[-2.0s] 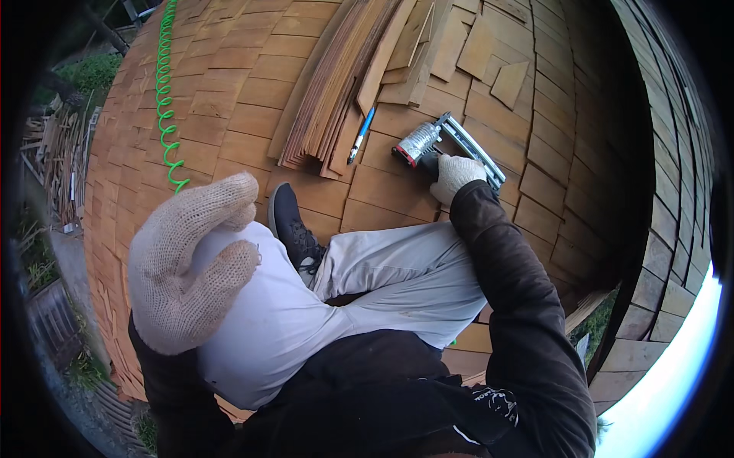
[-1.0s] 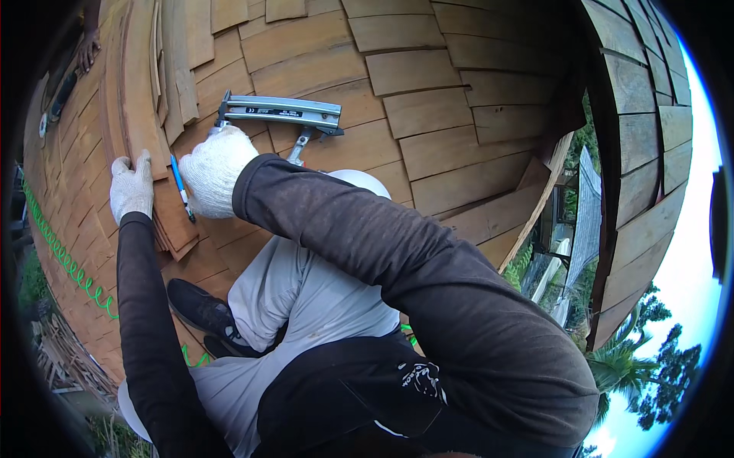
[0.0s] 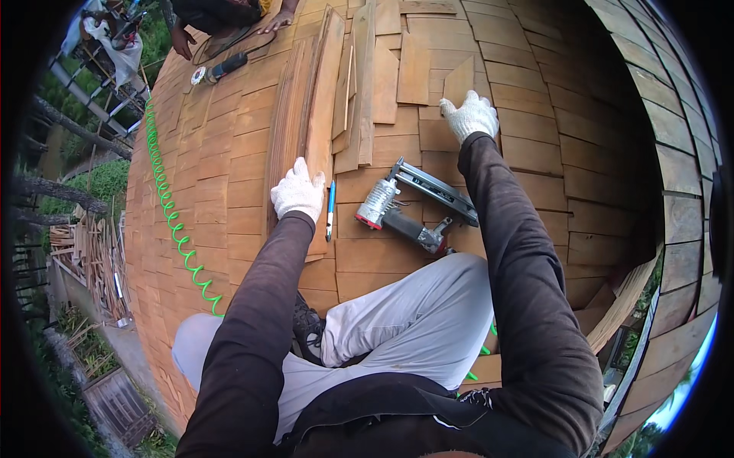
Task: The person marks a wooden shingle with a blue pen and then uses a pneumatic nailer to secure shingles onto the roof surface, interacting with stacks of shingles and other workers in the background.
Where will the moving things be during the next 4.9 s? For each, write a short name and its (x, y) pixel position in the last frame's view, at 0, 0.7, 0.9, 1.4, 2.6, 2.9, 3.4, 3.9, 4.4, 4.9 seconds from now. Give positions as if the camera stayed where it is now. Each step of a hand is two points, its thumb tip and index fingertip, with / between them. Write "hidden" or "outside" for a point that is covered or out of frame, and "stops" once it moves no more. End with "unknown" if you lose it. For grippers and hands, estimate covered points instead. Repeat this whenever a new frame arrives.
silver pneumatic nailer: (413, 208) (413, 208) (413, 208) (413, 208) (413, 208) (413, 208) (416, 198) (405, 185) (449, 158) (589, 311)
small angle-cut wooden shingle: (459, 82) (494, 105) (570, 219) (588, 282) (589, 277) (588, 283) (588, 283) (588, 283) (588, 283) hidden
left hand: (320, 174)/(295, 160) (315, 170)/(293, 155) (313, 171)/(291, 154) (320, 178)/(305, 156) (307, 175)/(294, 157) (304, 173)/(295, 159) (296, 177)/(295, 171) (221, 141)/(221, 137) (227, 142)/(229, 132) (225, 147)/(228, 144)
right hand: (445, 107)/(469, 101) (504, 144)/(500, 135) (550, 238)/(553, 230) (571, 283)/(577, 276) (551, 275)/(566, 262) (529, 275)/(547, 264) (415, 245)/(422, 227) (400, 215)/(403, 206) (457, 201)/(470, 182) (602, 298)/(594, 298)

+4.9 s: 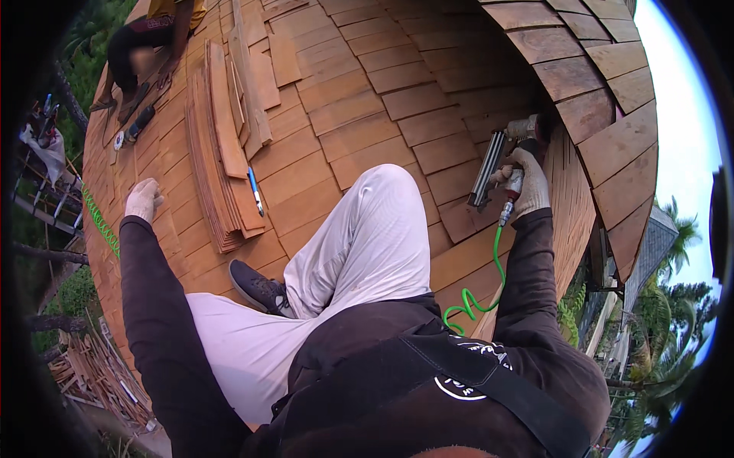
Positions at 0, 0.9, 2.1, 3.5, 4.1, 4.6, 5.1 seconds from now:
silver pneumatic nailer: (509, 164) (508, 164) (367, 128) (319, 164) stops
long wooden shingle: (225, 112) (225, 112) (225, 112) (214, 139) (215, 131) (213, 116) (223, 85)
left hand: (148, 182)/(150, 180) (143, 181)/(145, 180) (154, 176)/(154, 176) (216, 170)/(206, 181) (212, 142)/(205, 143) (202, 132)/(198, 130) (201, 124)/(202, 118)
right hand: (515, 147)/(509, 152) (512, 149)/(507, 157) (380, 153)/(368, 120) (251, 229)/(250, 213) (238, 181)/(242, 167) (233, 160)/(237, 159) (255, 93)/(229, 117)

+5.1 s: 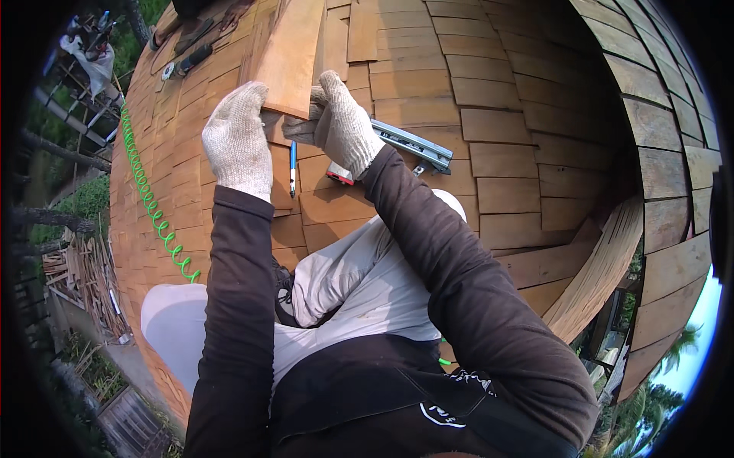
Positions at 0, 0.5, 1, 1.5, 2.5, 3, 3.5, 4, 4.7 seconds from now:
long wooden shingle: (294, 52) (378, 42) (503, 71) (560, 80) (576, 60) (583, 63) (584, 61) stops
left hand: (253, 91)/(257, 84) (302, 111)/(308, 100) (277, 171)/(250, 135) (270, 173)/(248, 136) (266, 172)/(245, 139) stops
right hand: (328, 72)/(291, 89) (374, 82)/(364, 73) (487, 86)/(485, 81) (557, 76)/(554, 83) (563, 63)/(573, 66) (574, 58)/(579, 68) (574, 61)/(578, 68) (576, 60)/(575, 66) (572, 65)/(575, 64)

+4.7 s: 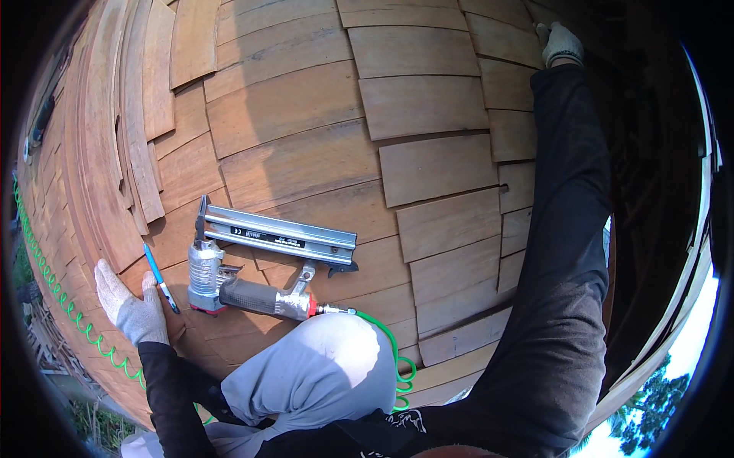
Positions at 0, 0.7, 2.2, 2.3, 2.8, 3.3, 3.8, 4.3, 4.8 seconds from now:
long wooden shingle: (555, 19) (551, 33) hidden hidden hidden (98, 433) (90, 387) (87, 386) (77, 391)
blue pen: (161, 277) (161, 277) (177, 277) (175, 276) (111, 288) hidden hidden hidden outside
left hand: (139, 276)/(99, 261) (158, 263)/(108, 245) unknown
right hand: (548, 31)/(552, 28) (560, 38)/(553, 36) (187, 264)/(173, 255) (180, 259)/(172, 250) (126, 282)/(122, 268) unknown

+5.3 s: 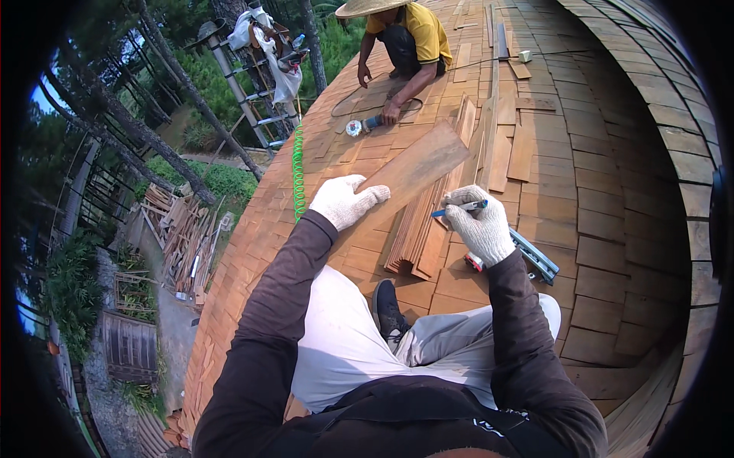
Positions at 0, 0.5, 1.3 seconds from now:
long wooden shingle: (399, 180) (412, 198) (405, 184)
blue pen: (459, 208) (488, 185) (459, 212)
left hand: (387, 192)/(368, 191) (401, 208)/(382, 202) (390, 195)/(371, 189)
right hand: (450, 207)/(450, 199) (482, 187)/(483, 171) (451, 211)/(449, 201)

